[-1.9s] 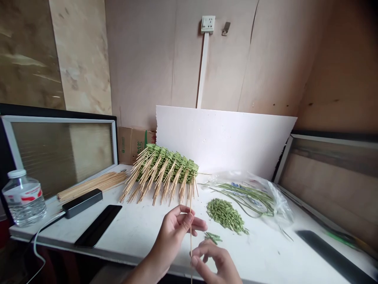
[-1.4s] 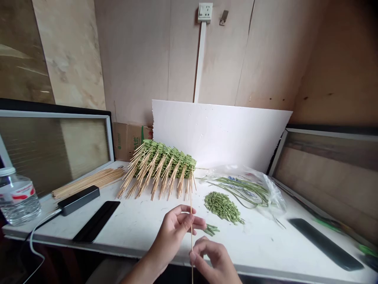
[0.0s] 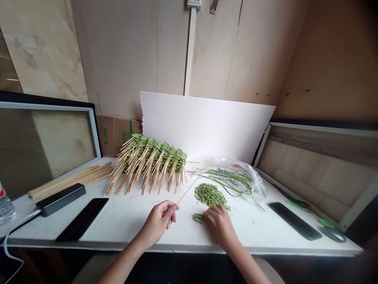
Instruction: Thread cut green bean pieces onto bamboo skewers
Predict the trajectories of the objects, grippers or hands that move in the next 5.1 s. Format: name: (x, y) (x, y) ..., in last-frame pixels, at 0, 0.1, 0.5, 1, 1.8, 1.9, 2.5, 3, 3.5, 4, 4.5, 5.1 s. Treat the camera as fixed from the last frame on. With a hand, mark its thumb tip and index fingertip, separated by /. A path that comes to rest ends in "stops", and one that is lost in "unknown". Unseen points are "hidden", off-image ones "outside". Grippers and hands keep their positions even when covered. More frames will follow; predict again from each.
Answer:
bamboo skewer: (180, 200) (183, 201) (194, 205) (198, 210) (195, 211) (195, 211) (191, 206) (193, 209) (193, 210) (192, 211) (192, 209) (192, 213)
cut green bean piece: hidden (205, 216) (223, 195) (224, 196) (221, 201) (221, 202) (222, 197) (223, 195) (223, 199) (222, 202) (222, 198) (219, 200)
left hand: (177, 204)/(178, 211) (179, 206)/(180, 213) (183, 212)/(182, 223) (185, 217)/(185, 226) (183, 216)/(184, 224) (182, 216)/(184, 223) (178, 211)/(180, 217) (179, 214)/(182, 219) (180, 215)/(182, 221) (177, 214)/(180, 220) (178, 214)/(180, 215) (177, 216)/(180, 221)
right hand: (205, 215)/(202, 217) (206, 212)/(204, 214) (227, 195)/(222, 196) (226, 196)/(220, 195) (223, 199)/(221, 199) (223, 200)/(221, 200) (224, 199)/(222, 194) (225, 199)/(220, 196) (225, 199)/(222, 198) stops

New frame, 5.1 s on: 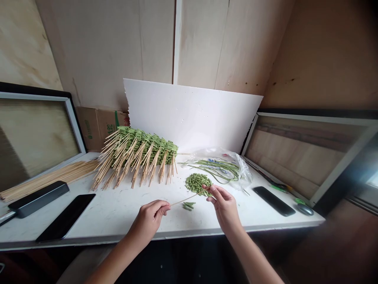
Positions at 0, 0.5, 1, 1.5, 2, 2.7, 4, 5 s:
bamboo skewer: (181, 201) (180, 201) (182, 200) (181, 202) (183, 201) (183, 209) (175, 198) (182, 202)
cut green bean piece: (207, 188) (205, 190) (209, 189) (206, 190) (207, 189) (189, 198) (179, 191) (184, 199)
left hand: (166, 205)/(169, 210) (165, 205)/(168, 211) (169, 206)/(169, 208) (166, 208)/(169, 214) (171, 208)/(170, 213) (175, 211)/(176, 225) (172, 205)/(173, 212) (172, 209)/(174, 216)
right hand: (211, 187)/(209, 187) (208, 189)/(206, 189) (210, 188)/(207, 188) (208, 190)/(205, 189) (210, 187)/(207, 188) (191, 201)/(190, 205) (190, 206)/(188, 207) (212, 184)/(207, 185)

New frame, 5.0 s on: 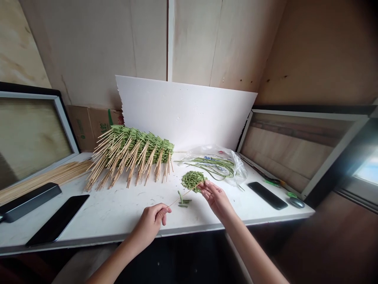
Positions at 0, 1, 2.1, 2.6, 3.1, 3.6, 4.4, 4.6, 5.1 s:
cut green bean piece: (203, 183) (203, 185) (203, 187) (203, 185) (203, 190) (203, 186) (192, 194) (186, 195) (181, 198)
left hand: (168, 207)/(170, 214) (166, 208)/(169, 216) (163, 208)/(167, 215) (163, 204)/(165, 207) (160, 204)/(163, 210) (165, 205)/(164, 208) (160, 206)/(164, 213) (161, 208)/(165, 215) (162, 209)/(166, 215)
right hand: (207, 181)/(203, 182) (206, 182)/(202, 183) (204, 185)/(201, 186) (204, 185)/(201, 182) (203, 185)/(200, 186) (204, 184)/(202, 184) (192, 193)/(192, 197) (189, 197)/(188, 201) (183, 201)/(182, 204)

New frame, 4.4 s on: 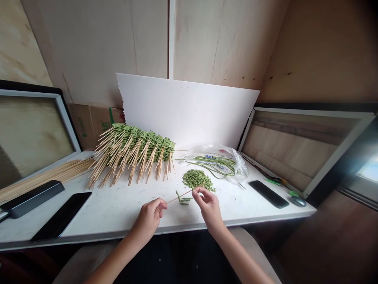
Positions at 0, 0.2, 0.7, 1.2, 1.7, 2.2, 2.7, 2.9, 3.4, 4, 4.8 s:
cut green bean piece: (178, 196) (180, 197) (181, 196) (175, 190) (176, 192) (176, 196) stops
cut green bean piece: (193, 192) (187, 193) (183, 196) (177, 189) (178, 191) (178, 196) stops
cut green bean piece: hidden hidden hidden hidden (191, 195) (200, 187) stops
right hand: (194, 191)/(193, 195) (190, 195)/(189, 199) (184, 199)/(183, 201) (190, 199)/(185, 198) (192, 194)/(190, 197) (204, 184)/(201, 184) stops

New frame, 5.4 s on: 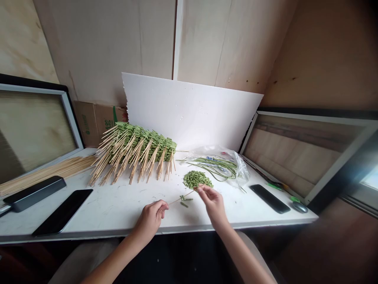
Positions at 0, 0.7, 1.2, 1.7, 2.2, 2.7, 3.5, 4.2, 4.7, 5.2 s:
cut green bean piece: (196, 189) (185, 195) (180, 190) (180, 192) (181, 194) (181, 195) (180, 194) (182, 198) (181, 194) (180, 191)
cut green bean piece: (189, 199) (188, 200) (187, 200) (201, 189) (201, 189) (201, 190) (201, 188) (188, 193) (183, 193) (181, 190)
right hand: (198, 189)/(196, 190) (187, 197)/(185, 199) (190, 199)/(188, 200) (204, 187)/(200, 188) (206, 186)/(201, 187) (205, 187)/(201, 188) (203, 186)/(201, 187) (191, 196)/(189, 197) (187, 198)/(184, 198) (189, 198)/(187, 198)

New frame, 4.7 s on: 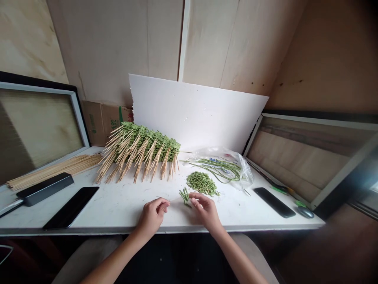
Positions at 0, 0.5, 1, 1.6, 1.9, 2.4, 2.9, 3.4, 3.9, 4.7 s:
cut green bean piece: (188, 205) (192, 198) (207, 188) (207, 186) (207, 186) (206, 186) (204, 187) (205, 187) (200, 191) (184, 189)
right hand: (191, 198)/(188, 198) (192, 198)/(191, 198) (209, 187)/(205, 187) (211, 186)/(207, 184) (210, 187)/(206, 184) (210, 188)/(206, 185) (207, 188)/(204, 186) (208, 187)/(206, 186) (199, 193)/(198, 192) (207, 187)/(203, 185)

